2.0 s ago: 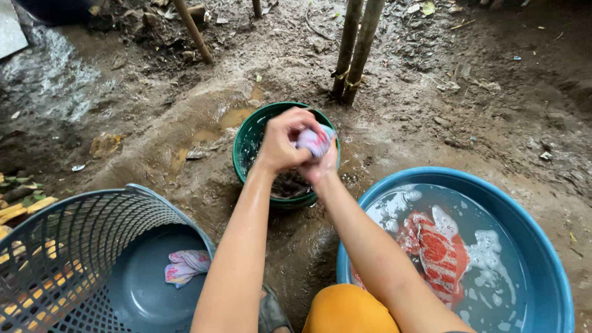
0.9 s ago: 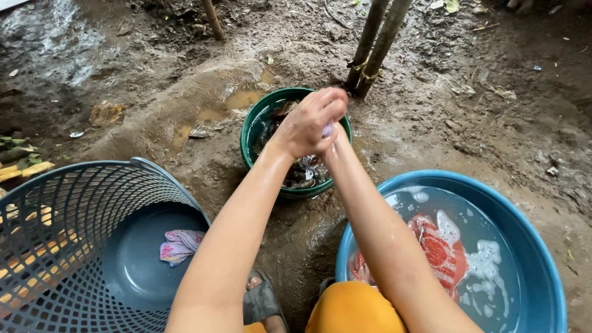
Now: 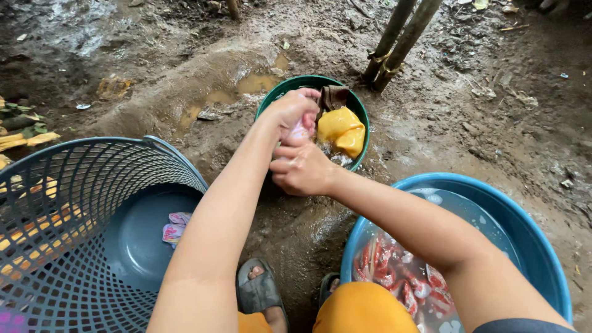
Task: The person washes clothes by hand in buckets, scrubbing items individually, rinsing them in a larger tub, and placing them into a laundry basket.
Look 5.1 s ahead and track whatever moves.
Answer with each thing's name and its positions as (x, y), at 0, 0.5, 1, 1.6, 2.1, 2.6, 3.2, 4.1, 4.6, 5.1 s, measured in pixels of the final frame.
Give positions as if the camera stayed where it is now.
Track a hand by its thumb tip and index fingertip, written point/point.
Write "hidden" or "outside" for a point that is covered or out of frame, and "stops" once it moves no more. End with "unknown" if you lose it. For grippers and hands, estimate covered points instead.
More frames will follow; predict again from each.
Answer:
lilac cloth with pink print: (297, 133) (295, 124) (293, 116) (78, 247) (144, 263) stops
yellow and brown garment: (339, 125) (339, 125) (339, 125) (339, 125) (339, 125) (339, 125) (297, 133) (308, 126) (300, 126) (309, 120)
left hand: (316, 110)/(318, 95) (318, 131)/(312, 111) (303, 78)/(284, 73) (77, 207)/(22, 205) (167, 146)/(84, 120) (283, 161)/(281, 132) (273, 162)/(270, 150) (252, 173)/(259, 151) stops
right hand: (285, 184)/(289, 179) (273, 183)/(273, 176) (298, 149)/(306, 152) (111, 181)/(106, 167) (250, 108)/(246, 101) (284, 166)/(282, 150) (300, 132)/(300, 131) (309, 165)/(301, 141) (310, 156)/(313, 152) (295, 144)/(287, 137)

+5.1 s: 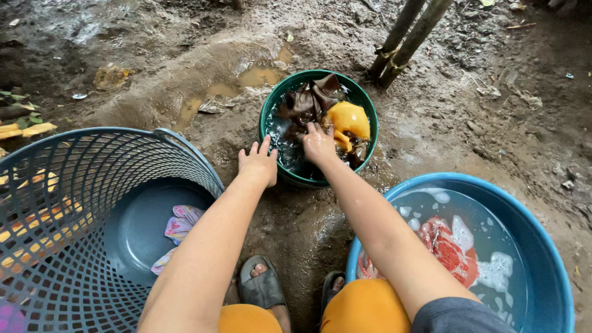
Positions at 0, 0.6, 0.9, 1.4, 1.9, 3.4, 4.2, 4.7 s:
yellow and brown garment: (328, 120) (338, 126) (325, 119) (325, 118) (348, 114) (353, 125) (357, 119) (357, 119)
left hand: (266, 173)/(275, 148) (263, 175)/(276, 147) (265, 175)/(275, 146) (267, 174)/(275, 147) (301, 129)/(310, 123) (323, 128)/(330, 121) (330, 109)/(323, 74) (294, 119)/(300, 107)
right hand: (308, 144)/(299, 137) (374, 115)/(376, 101) (318, 140)/(316, 120) (326, 141)/(318, 133) (389, 63)/(383, 58) (367, 110)/(371, 94) (362, 105)/(375, 78) (402, 104)/(408, 87)

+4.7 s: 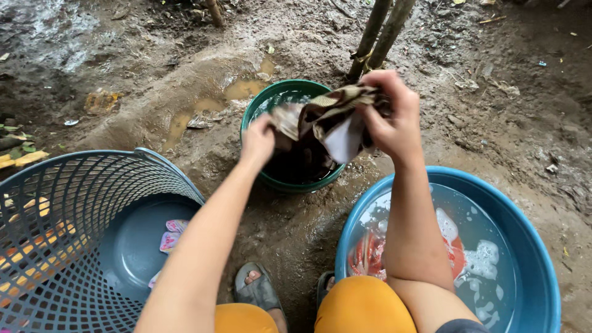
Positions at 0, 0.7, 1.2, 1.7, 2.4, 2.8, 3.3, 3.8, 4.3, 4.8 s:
yellow and brown garment: (326, 122) (321, 126) (314, 132) (312, 136) (302, 128) (314, 93) (293, 122) (318, 40) (321, 109) (304, 131)
left hand: (271, 127)/(276, 114) (295, 154)/(289, 125) (274, 105)/(288, 79) (311, 110)/(307, 61) (307, 173)/(295, 127) (335, 129)/(325, 66) (291, 112)/(255, 84) outside (238, 99)/(191, 85) (284, 152)/(277, 134)
right hand: (364, 105)/(367, 89) (346, 115)/(352, 99) (324, 129)/(327, 91) (315, 117)/(319, 101) (295, 147)/(296, 135) (326, 73)/(325, 71) (309, 176)/(334, 112) (311, 127)/(344, 122) (398, 48)/(393, 45) (303, 147)/(310, 124)

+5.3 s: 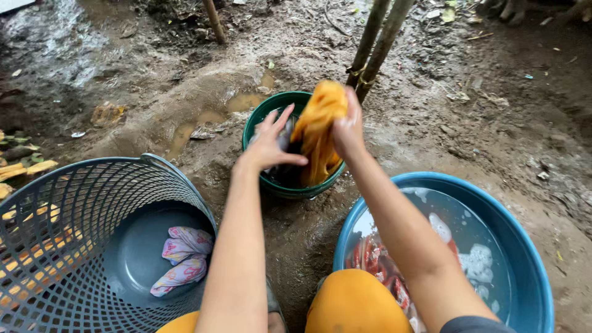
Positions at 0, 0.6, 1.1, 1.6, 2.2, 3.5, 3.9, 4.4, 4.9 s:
yellow and brown garment: (316, 131) (345, 74) (291, 111) (324, 141) (316, 110) (280, 121) (315, 127) (306, 128) (308, 131)
left hand: (298, 170)/(289, 116) (312, 110)/(265, 84) (269, 55)/(288, 43) (401, 161)/(426, 170) (265, 70)/(291, 66) (261, 110)/(255, 94) (276, 121)/(296, 104) (251, 112)/(273, 99) (258, 125)/(279, 127)
right hand: (332, 114)/(330, 89) (396, 50)/(387, 25) (365, 143)/(346, 141) (345, 122)/(321, 117) (358, 116)/(339, 103) (320, 137)/(328, 136) (360, 113)/(332, 106) (363, 115)/(348, 103) (352, 114)/(335, 99)

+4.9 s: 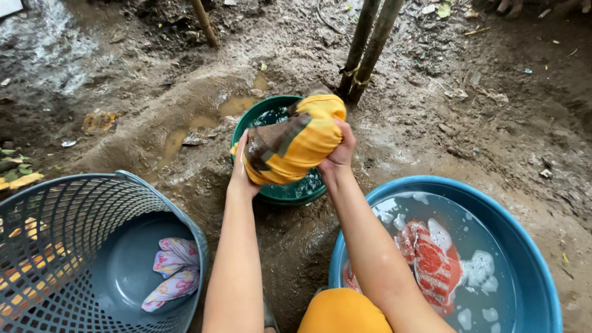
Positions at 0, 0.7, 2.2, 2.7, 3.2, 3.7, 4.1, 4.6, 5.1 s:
yellow and brown garment: (293, 139) (277, 136) (277, 123) (277, 160) (273, 176) (271, 178) (275, 179) (246, 189) (39, 291)
left hand: (243, 133)/(265, 135) (220, 125)/(242, 107) (257, 74)/(262, 74) (280, 117)/(278, 120) (272, 136)/(268, 135) (267, 140)/(268, 138) (273, 138)/(270, 136) (158, 126)/(181, 138) outside
right hand: (337, 121)/(320, 105) (332, 130)/(309, 120) (285, 162)/(289, 160) (263, 215)/(263, 209) (249, 229)/(225, 210) (245, 225)/(235, 211) (240, 224)/(233, 212) (339, 151)/(315, 143) (37, 290)/(54, 222)

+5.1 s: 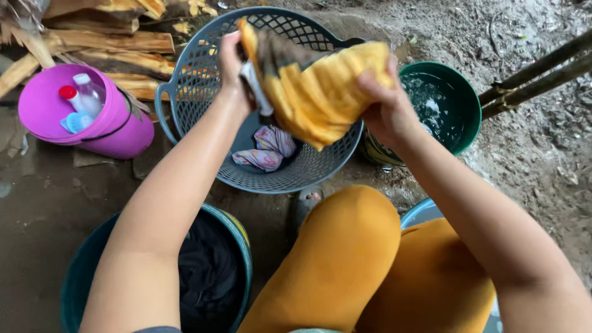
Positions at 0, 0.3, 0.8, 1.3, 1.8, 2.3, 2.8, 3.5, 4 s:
yellow and brown garment: (310, 88) (277, 104) (259, 153) stops
teal basin with dark clothes: (171, 282) (171, 282) (171, 282) (171, 282) (148, 266) (121, 311) (108, 254) (96, 259) (96, 259)
left hand: (244, 33)/(255, 34) (232, 72)/(219, 65) (260, 128)/(249, 108) outside (116, 321)/(100, 314) outside (123, 322)/(92, 313) (56, 294)/outside (371, 202)/(383, 172)
right hand: (364, 79)/(371, 49) (309, 123)/(308, 83) (273, 141)/(275, 133) (166, 183)/(173, 172) (183, 188)/(214, 179) (109, 244)/(118, 229) (148, 190)/(135, 176) (113, 179)/(115, 154) (376, 171)/(368, 156)

